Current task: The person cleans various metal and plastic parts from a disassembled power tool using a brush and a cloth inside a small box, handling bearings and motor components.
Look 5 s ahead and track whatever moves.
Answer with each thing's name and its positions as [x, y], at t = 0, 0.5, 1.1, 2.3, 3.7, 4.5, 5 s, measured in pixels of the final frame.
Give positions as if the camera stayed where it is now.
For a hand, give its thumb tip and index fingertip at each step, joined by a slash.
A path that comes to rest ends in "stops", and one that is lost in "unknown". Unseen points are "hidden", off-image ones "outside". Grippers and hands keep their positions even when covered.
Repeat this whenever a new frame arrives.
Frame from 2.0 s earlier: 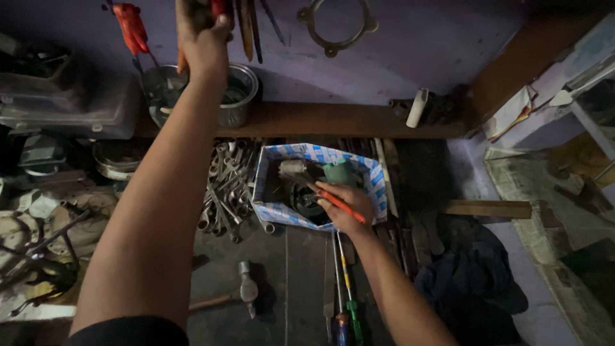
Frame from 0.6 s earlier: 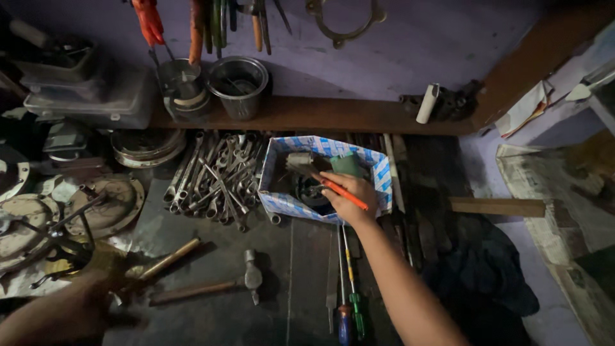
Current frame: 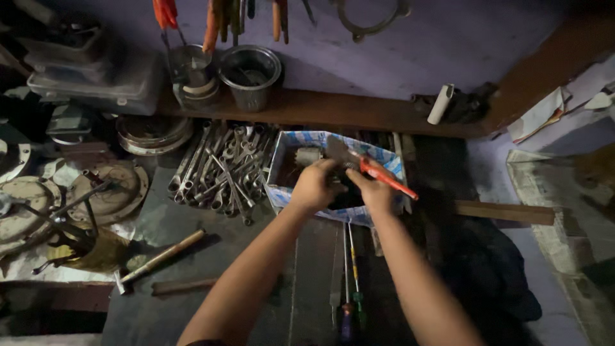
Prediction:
paintbrush with orange handle: [367, 165] [402, 163] [370, 160] [369, 148] [376, 171] [380, 181] [382, 176]
small round metal gear and bearing part: [332, 177] [330, 159] [329, 166] [334, 168] [318, 162] stops
left hand: [346, 189]/[345, 157] [340, 171]/[333, 150] [342, 178]/[336, 158] [341, 183]/[336, 161] [319, 166]/[324, 158] [313, 150]/[336, 157] [309, 148]/[335, 160]
right hand: [348, 171]/[358, 158] [389, 159]/[390, 152] [354, 166]/[358, 154] [358, 156]/[362, 142] [358, 172]/[360, 157] [361, 181]/[362, 168] [359, 175]/[359, 162]

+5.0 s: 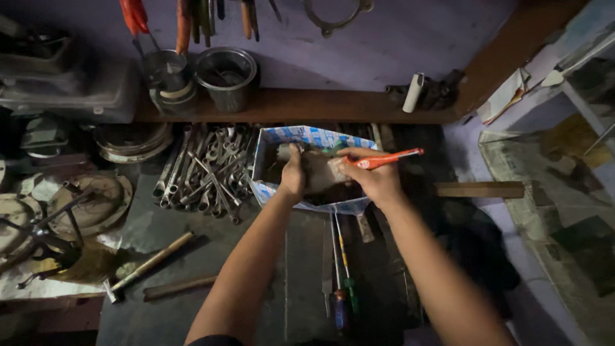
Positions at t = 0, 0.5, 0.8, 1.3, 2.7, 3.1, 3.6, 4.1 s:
paintbrush with orange handle: [363, 164] [354, 154] [352, 161] [354, 156] [347, 163] [338, 176] [339, 183] [368, 173]
left hand: [292, 144]/[319, 154] [284, 143]/[325, 154] [282, 142]/[317, 151] [282, 144]/[323, 152] [276, 144]/[315, 149] [270, 145]/[317, 146] [272, 142]/[322, 146] [298, 151]/[304, 146]
right hand: [342, 165]/[341, 154] [338, 155]/[337, 142] [335, 160]/[336, 150] [336, 160]/[333, 152] [337, 160]/[336, 148] [317, 183]/[312, 170] [321, 195]/[315, 183] [356, 167]/[360, 157]

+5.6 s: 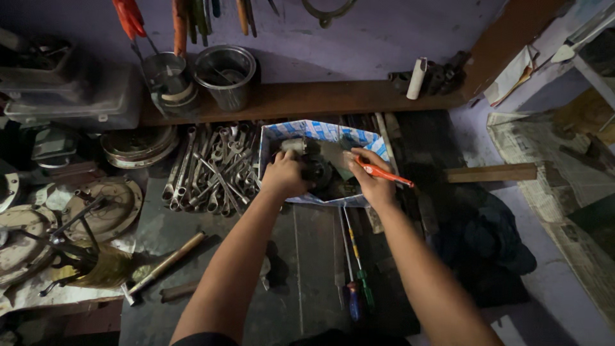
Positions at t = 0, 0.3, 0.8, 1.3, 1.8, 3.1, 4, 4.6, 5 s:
paintbrush with orange handle: [365, 166] [370, 166] [373, 167] [376, 160] [348, 167] [367, 156] [341, 166] [349, 157] [338, 162]
small round metal gear and bearing part: hidden [303, 164] [297, 150] [305, 156] [304, 164] [308, 161] [304, 164] stops
left hand: [311, 187]/[305, 169] [309, 173]/[301, 155] [303, 156]/[295, 147] [310, 170]/[308, 145] [309, 172]/[313, 152] [317, 185]/[310, 154] [311, 178]/[306, 151] [310, 174]/[310, 155] [306, 172]/[307, 155]
right hand: [351, 165]/[354, 152] [357, 164]/[358, 152] [363, 161]/[364, 150] [369, 156]/[366, 145] [332, 171]/[333, 155] [349, 148]/[351, 140] [326, 171]/[323, 160] [332, 162]/[330, 150] [322, 166]/[319, 153]

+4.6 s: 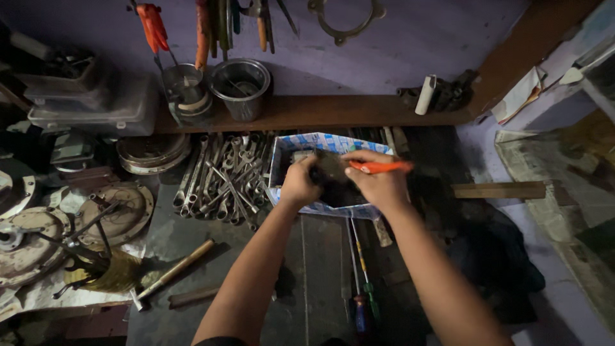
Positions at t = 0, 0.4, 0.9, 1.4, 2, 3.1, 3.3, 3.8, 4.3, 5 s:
paintbrush with orange handle: [363, 167] [352, 172] [360, 161] [370, 167] [374, 168] [381, 168] [378, 168] [377, 172] stops
small round metal gear and bearing part: [316, 172] [315, 171] [311, 168] [307, 161] [313, 161] [302, 157] hidden hidden hidden hidden
left hand: [323, 182]/[323, 164] [318, 181]/[320, 164] [318, 181]/[315, 164] [318, 163]/[313, 162] [323, 174]/[312, 162] [303, 159]/[303, 152] [303, 187]/[301, 182] [302, 189]/[302, 188] [302, 190]/[301, 187] [307, 194]/[301, 188]
right hand: [347, 172]/[345, 160] [336, 176]/[334, 163] [358, 168]/[354, 157] [356, 166]/[360, 155] [363, 163]/[368, 153] [371, 163]/[380, 153] [366, 165]/[375, 156] [366, 168]/[373, 162] [366, 169]/[372, 165] [367, 169]/[372, 167]

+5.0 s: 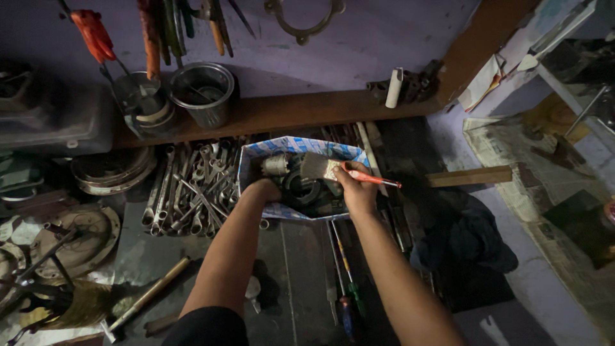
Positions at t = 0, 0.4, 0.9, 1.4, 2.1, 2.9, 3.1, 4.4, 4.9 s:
paintbrush with orange handle: [348, 173] [348, 172] [349, 168] [349, 169] [344, 168] [343, 175] [345, 170] [354, 168] [376, 163]
small round metal gear and bearing part: hidden hidden [274, 163] [280, 165] [293, 171] [288, 174] [293, 172] [273, 158] [274, 158]
green plastic motor housing: [333, 185] [333, 185] [333, 185] [333, 185] [333, 185] [333, 185] [333, 185] [333, 185] [330, 166]
left hand: [283, 200]/[276, 194] [280, 199]/[276, 193] [274, 158]/[265, 159] [289, 176]/[283, 148] [299, 182]/[295, 158] [287, 161]/[289, 171] [286, 162]/[292, 171] [281, 182]/[281, 162] [326, 185]/[344, 160]
right hand: [337, 170]/[342, 168] [337, 169]/[342, 166] [337, 165]/[343, 162] [339, 166]/[343, 157] [334, 164]/[337, 154] [329, 173]/[331, 161] [335, 166]/[339, 155] [346, 161]/[351, 152] [378, 159]/[382, 152]

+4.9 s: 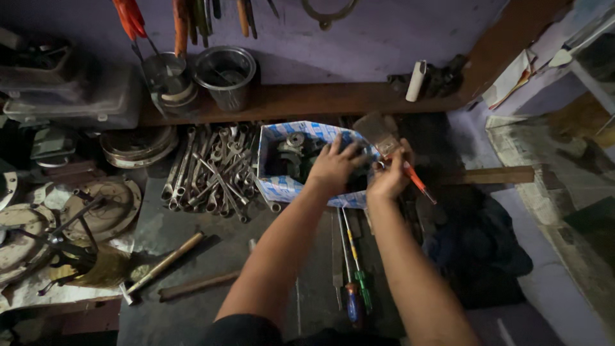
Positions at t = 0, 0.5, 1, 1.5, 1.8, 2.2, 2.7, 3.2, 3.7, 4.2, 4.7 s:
paintbrush with orange handle: [396, 156] [397, 156] [390, 156] [400, 161] [409, 160] [390, 153] [366, 159] [364, 160] [383, 162] [380, 167] [377, 164]
green plastic motor housing: [350, 154] [273, 152] stops
clear plastic packet with white card: hidden hidden hidden hidden hidden [333, 129] [320, 135] [330, 132] [350, 134] [349, 141] [341, 143]
dark round motor component: hidden hidden hidden hidden [349, 146] [298, 128] [285, 138] [291, 137] [303, 147] [303, 148] [320, 157]
left hand: [343, 174]/[363, 150] [303, 139]/[300, 113] [360, 159]/[357, 154] [356, 169]/[352, 157] [352, 156]/[349, 146] [311, 128]/[295, 121] [296, 137]/[281, 127] [302, 139]/[282, 126] [298, 141]/[288, 127] [303, 142]/[297, 134] [318, 151]/[312, 144]
right hand: [399, 151]/[403, 144] [399, 147]/[404, 139] [384, 151]/[390, 137] [398, 153]/[402, 144] [409, 152]/[413, 143] [384, 144]/[390, 133] [354, 147]/[356, 134] [352, 150]/[352, 155] [373, 143]/[371, 147] [369, 148]/[373, 144] [360, 145]/[369, 140]

